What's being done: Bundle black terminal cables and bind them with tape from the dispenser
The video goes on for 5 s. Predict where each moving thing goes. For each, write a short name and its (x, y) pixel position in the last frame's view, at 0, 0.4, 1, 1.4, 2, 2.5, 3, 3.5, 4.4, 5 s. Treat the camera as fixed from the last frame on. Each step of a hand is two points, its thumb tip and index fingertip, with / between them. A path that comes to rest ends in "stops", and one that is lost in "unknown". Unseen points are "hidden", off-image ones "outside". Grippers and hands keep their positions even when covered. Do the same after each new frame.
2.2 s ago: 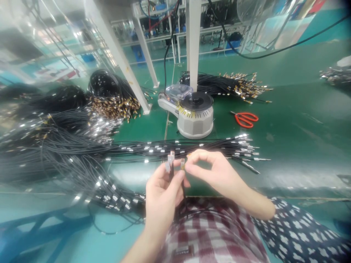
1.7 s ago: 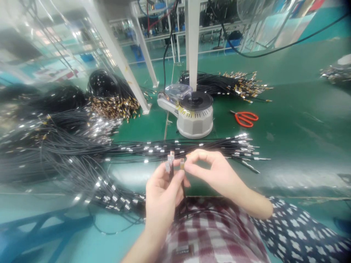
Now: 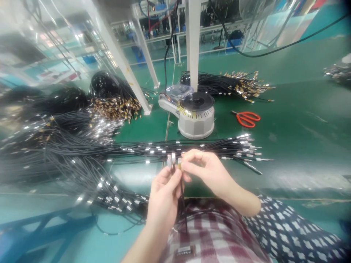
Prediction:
piece of yellow tape: (179, 167) (181, 170) (187, 170) hidden hidden hidden hidden hidden hidden hidden
piece of yellow tape: (184, 154) (185, 152) (188, 159) (190, 165) (192, 178) (192, 171) (189, 167) (191, 151) (186, 167) (184, 168)
left hand: (183, 168)/(184, 170) (186, 171)/(182, 175) (187, 171)/(187, 176) (184, 165)/(186, 163) (194, 173)/(193, 179) (190, 168)/(188, 174) (188, 166)/(185, 168) (185, 168)/(189, 172) (187, 173)/(183, 163) (188, 174)/(184, 163)
right hand: (181, 164)/(186, 171) (182, 167)/(187, 174) (189, 158)/(189, 164) (203, 148)/(193, 153) (198, 169)/(192, 177) (197, 163)/(193, 170) (191, 166)/(192, 170) (186, 156)/(190, 154) (185, 166)/(191, 173) (186, 167)/(191, 173)

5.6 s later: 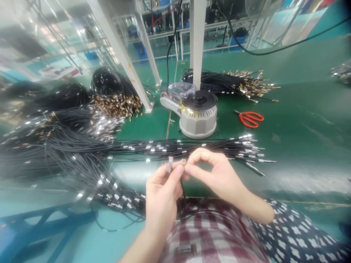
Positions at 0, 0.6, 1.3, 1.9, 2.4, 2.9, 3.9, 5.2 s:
small bunch of black terminal cables: (179, 178) (177, 175) (177, 177) (183, 170) (181, 173) (178, 170) (175, 174) (179, 178)
piece of yellow tape: hidden hidden hidden hidden hidden (189, 114) hidden (186, 169)
left hand: (182, 165)/(184, 165) (185, 168)/(183, 173) (187, 171)/(186, 176) (190, 167)/(193, 171) (190, 168)/(189, 174) (186, 166)/(184, 174) (187, 169)/(186, 172) (186, 173)/(184, 164)
right hand: (187, 167)/(191, 176) (187, 165)/(187, 172) (184, 169)/(186, 170) (191, 156)/(188, 158) (187, 156)/(189, 163) (192, 110)/(187, 117) (180, 161)/(194, 195) (189, 170)/(194, 162)

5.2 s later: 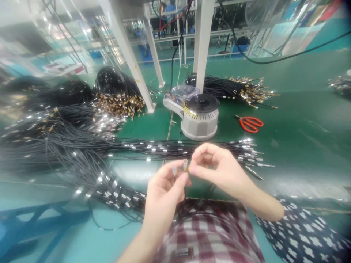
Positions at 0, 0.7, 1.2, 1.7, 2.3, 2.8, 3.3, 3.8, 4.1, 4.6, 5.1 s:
piece of yellow tape: hidden hidden hidden hidden hidden hidden (189, 113) (190, 158) (191, 175) (185, 169) (189, 172)
left hand: (188, 173)/(185, 164) (188, 174)/(186, 164) (183, 168)/(183, 166) (187, 170)/(183, 176) (191, 171)/(184, 177) (191, 171)/(189, 174) (179, 165)/(185, 174) (173, 163)/(179, 166) (186, 170)/(185, 175) (183, 168)/(181, 173) (187, 173)/(185, 161)
right hand: (191, 170)/(195, 162) (189, 169)/(196, 164) (188, 168)/(195, 163) (188, 167)/(198, 158) (188, 166)/(201, 158) (192, 160)/(193, 155) (193, 114)/(187, 118) (185, 143)/(192, 177) (181, 158)/(197, 193) (187, 169)/(193, 164) (188, 172)/(195, 164)

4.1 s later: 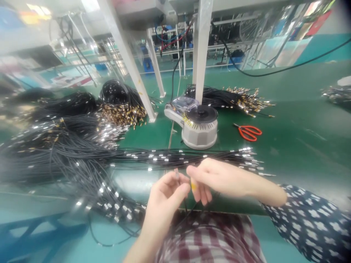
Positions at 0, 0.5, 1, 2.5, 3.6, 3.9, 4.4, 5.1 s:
small bunch of black terminal cables: (182, 191) (181, 194) (187, 191) (187, 193) (191, 198) (190, 191) hidden hidden
piece of yellow tape: (193, 186) (187, 180) (190, 183) (187, 182) (190, 188) (190, 186) hidden hidden
left hand: (188, 181)/(186, 185) (185, 179)/(183, 183) (189, 184)/(187, 171) (194, 187)/(185, 187) (194, 191)/(195, 198) (194, 193)/(194, 200) (189, 169)/(188, 155) (191, 160)/(192, 162)
right hand: (183, 169)/(199, 205) (189, 180)/(195, 174) (189, 183)/(197, 175) (191, 183)/(198, 177) (190, 187)/(199, 173) (197, 176)/(197, 176) (244, 183)/(234, 182) (220, 200)/(211, 196)

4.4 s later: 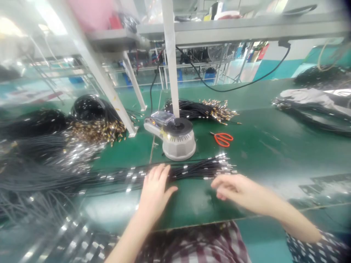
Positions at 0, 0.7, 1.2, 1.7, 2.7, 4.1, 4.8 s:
handful of black terminal cables: (178, 170) (182, 169) (171, 163) (128, 184) (147, 179) (150, 186) (144, 184)
left hand: (172, 184)/(170, 169) (172, 174)/(174, 176) (161, 178)/(163, 179) (122, 224)/(133, 190) (132, 175)/(136, 173) (132, 180)/(143, 186) (123, 167)/(129, 164)
right hand: (221, 190)/(213, 190) (201, 212)/(193, 209) (180, 186)/(176, 166) (122, 201)/(126, 215) (147, 193)/(145, 196) (140, 209)/(133, 215) (134, 210)/(140, 227)

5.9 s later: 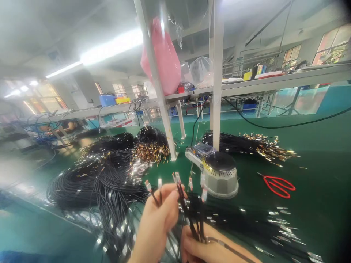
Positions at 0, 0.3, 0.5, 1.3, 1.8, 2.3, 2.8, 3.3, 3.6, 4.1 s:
handful of black terminal cables: (190, 212) (194, 212) (190, 212) (186, 213) (189, 211) (187, 209) (186, 207) (179, 200) (180, 200) (177, 213)
left hand: (183, 193)/(184, 198) (188, 203)/(188, 207) (184, 198)/(189, 197) (169, 183)/(175, 186) (176, 188)/(180, 186) (157, 173)/(161, 180) (181, 184)/(185, 184) (194, 195)/(194, 198) (184, 189)/(187, 197) (197, 207)/(198, 213)
right hand: (183, 239)/outside (186, 237)/(191, 262) (180, 239)/outside (195, 215)/(191, 241) (185, 236)/(192, 237) (192, 219)/(186, 222) (184, 232)/(180, 236) (187, 229)/(186, 223) (198, 209)/(206, 225) (184, 253)/(189, 239)

